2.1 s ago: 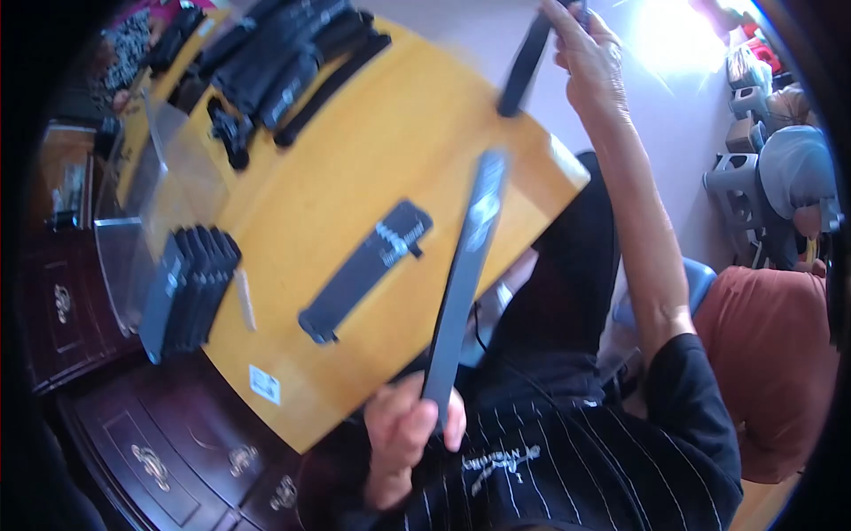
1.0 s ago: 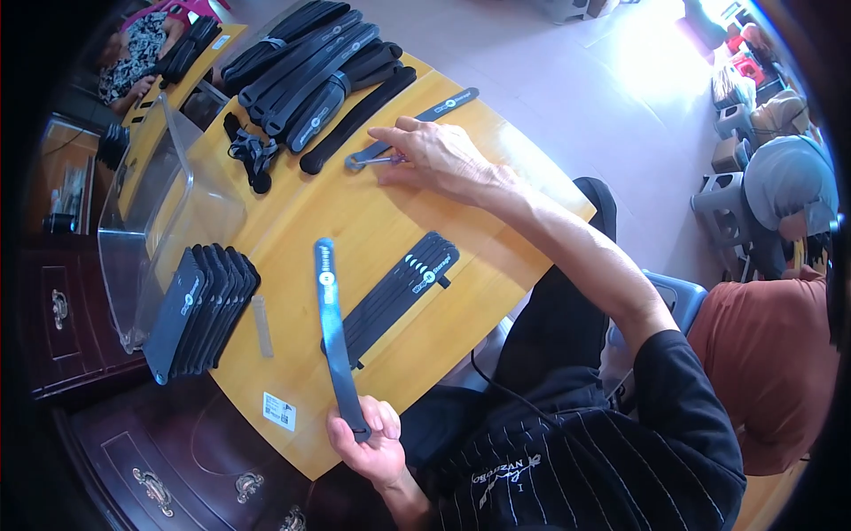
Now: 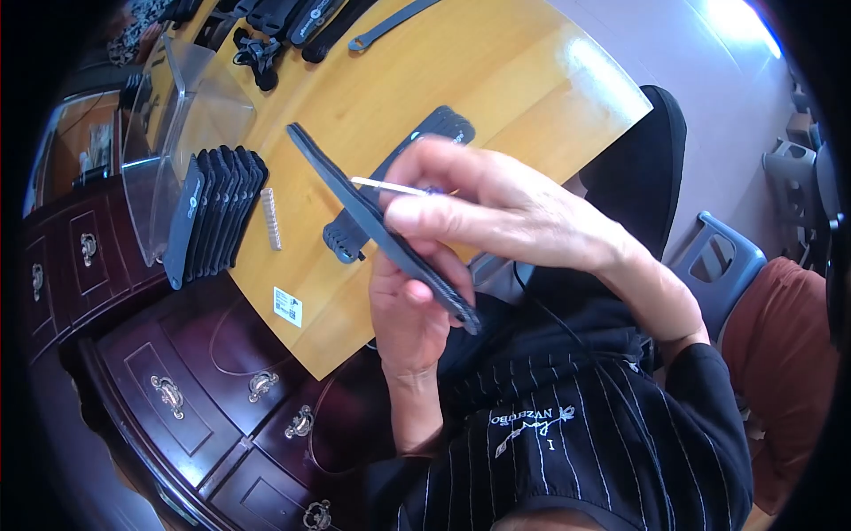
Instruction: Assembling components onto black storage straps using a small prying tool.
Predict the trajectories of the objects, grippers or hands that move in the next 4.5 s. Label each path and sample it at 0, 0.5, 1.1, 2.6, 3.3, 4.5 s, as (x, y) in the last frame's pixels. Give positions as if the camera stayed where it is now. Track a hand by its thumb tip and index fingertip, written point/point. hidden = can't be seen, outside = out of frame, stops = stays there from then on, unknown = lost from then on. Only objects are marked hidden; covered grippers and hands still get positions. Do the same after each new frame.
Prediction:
stack of black straps: (379, 232) (332, 262) (337, 292) (344, 318) (345, 316) (378, 322)
small purple-handled screwdriver: (406, 190) (447, 254) (432, 251) (430, 252) (428, 253) (406, 236)
left hand: (407, 287)/(432, 238) (353, 251)/(335, 217) (388, 260)/(340, 239) (404, 258)/(351, 253) (400, 257)/(350, 253) (387, 239)/(356, 248)
right hand: (403, 229)/(426, 222) (453, 270)/(444, 241) (444, 271)/(431, 241) (456, 264)/(429, 234) (459, 270)/(429, 238) (426, 257)/(412, 242)

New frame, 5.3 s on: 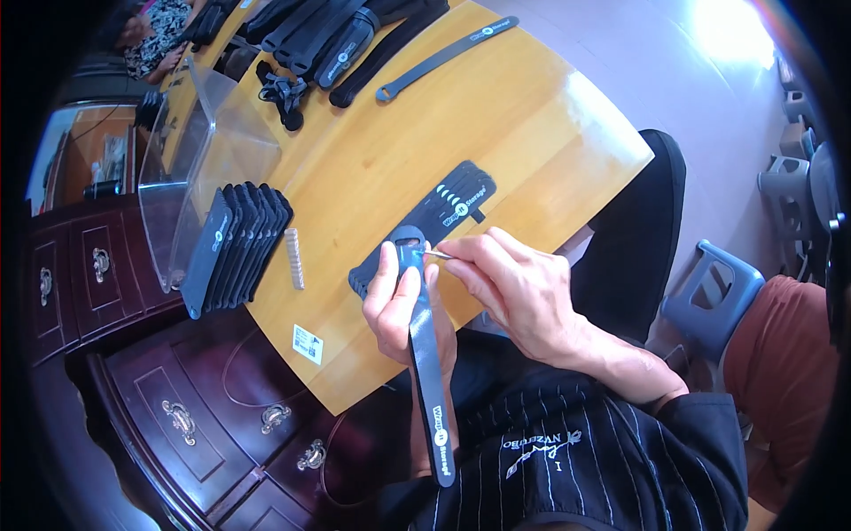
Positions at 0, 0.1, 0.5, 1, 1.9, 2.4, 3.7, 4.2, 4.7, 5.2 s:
stack of black straps: (425, 356) (428, 351) (424, 359) (385, 364) (348, 348) (352, 322) (383, 349) (367, 284) (352, 276) (393, 262)
small purple-handled screwdriver: (443, 256) (441, 254) (449, 251) (464, 255) (457, 255) (479, 257) (469, 254) (485, 262) (484, 277) (463, 246)
left hand: (427, 270)/(406, 270) (426, 264)/(408, 264) (433, 270)/(412, 270) (438, 285)/(409, 282) (421, 286)/(390, 279) (425, 285)/(399, 274) (451, 281)/(413, 291) (432, 272)/(412, 258) (470, 283)/(470, 277) (479, 298)/(483, 313)
right hand: (455, 271)/(454, 252) (455, 268)/(448, 254) (466, 268)/(461, 240) (482, 261)/(473, 239) (473, 268)/(464, 241) (479, 261)/(460, 231) (489, 270)/(462, 230) (501, 271)/(480, 250) (512, 296)/(485, 260) (501, 261)/(487, 234)

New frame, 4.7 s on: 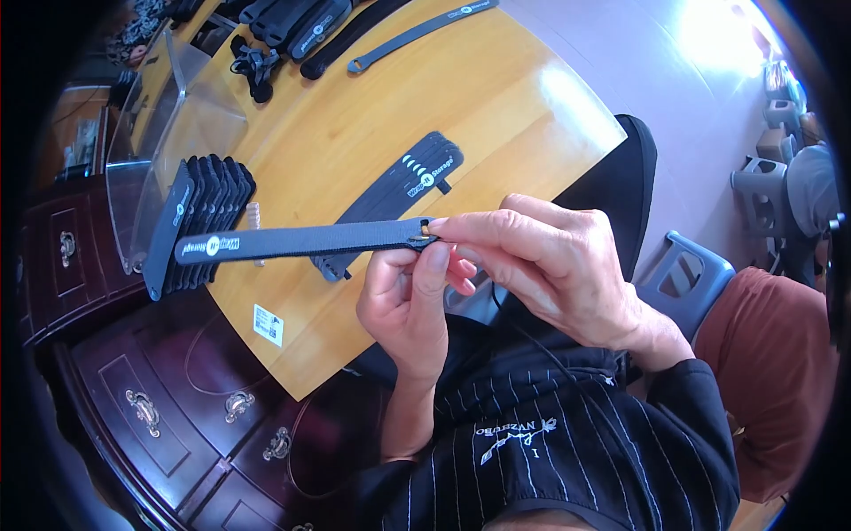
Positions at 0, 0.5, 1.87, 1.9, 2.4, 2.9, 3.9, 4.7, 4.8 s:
stack of black straps: (312, 240) (356, 226) (513, 199) (523, 189) (306, 224) (306, 220) (327, 209) (304, 211) (313, 206)
single black strap: hidden hidden (551, 75) (567, 69) (687, 5) (491, 48) (444, 57) (431, 46) (431, 46)
small purple-handled screwdriver: (449, 242) (428, 210) outside outside (509, 39) (414, 111) (443, 59) (445, 62) (423, 147)
left hand: (434, 250)/(434, 245) (444, 267)/(448, 282) (489, 324)/(472, 326) (493, 336)/(471, 339) (319, 351)/(333, 347) (321, 332)/(336, 337) (334, 308)/(350, 310) (333, 303)/(354, 296) (348, 301)/(368, 294)
right hand: (478, 262)/(451, 223) (467, 225)/(453, 197) (573, 17)/(560, 30) outside/(585, 12) (677, 9)/(687, 6) (432, 113)/(443, 97) (430, 64)/(440, 37) (423, 79)/(441, 52) (391, 170)/(419, 161)

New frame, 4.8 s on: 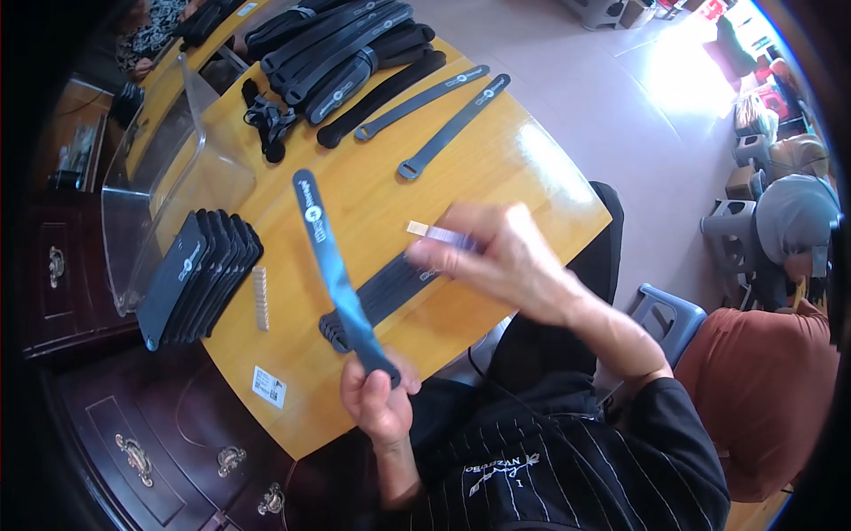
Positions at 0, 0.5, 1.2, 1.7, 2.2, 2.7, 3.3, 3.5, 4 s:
stack of black straps: (335, 281) (364, 341) (354, 352) (363, 380) (371, 396) (356, 371) (363, 378) (369, 381) (402, 395)
small purple-handled screwdriver: (445, 236) (418, 331) (437, 331) (436, 333) (433, 327) (435, 320) (439, 323) (439, 321) (440, 315)
left hand: (371, 374)/(385, 366) (408, 400)/(452, 356) (386, 339)/(362, 315) (396, 344)/(364, 339) (400, 336)/(374, 341) (400, 324)/(375, 322) (404, 325)/(380, 329) (406, 325)/(382, 329) (423, 326)/(401, 330)
right hand: (421, 260)/(437, 247) (406, 383)/(428, 374) (455, 343)/(439, 320) (457, 346)/(436, 322) (452, 341)/(432, 318) (454, 336)/(440, 314) (458, 333)/(442, 313) (459, 331)/(440, 312) (461, 322)/(444, 306)

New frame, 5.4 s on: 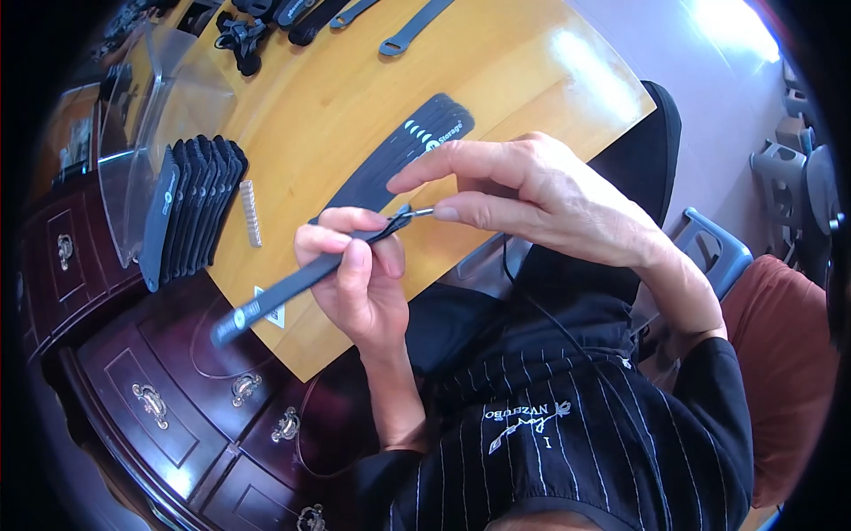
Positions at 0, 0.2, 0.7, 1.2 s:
stack of black straps: (312, 273) (300, 260) (321, 243) (320, 243)
left hand: (355, 246)/(335, 241) (362, 235)/(341, 221) (430, 223)/(437, 213) (416, 256)/(432, 257)
right hand: (446, 207)/(432, 201) (461, 223)/(424, 202) (487, 245)/(458, 203) (460, 230)/(431, 201)

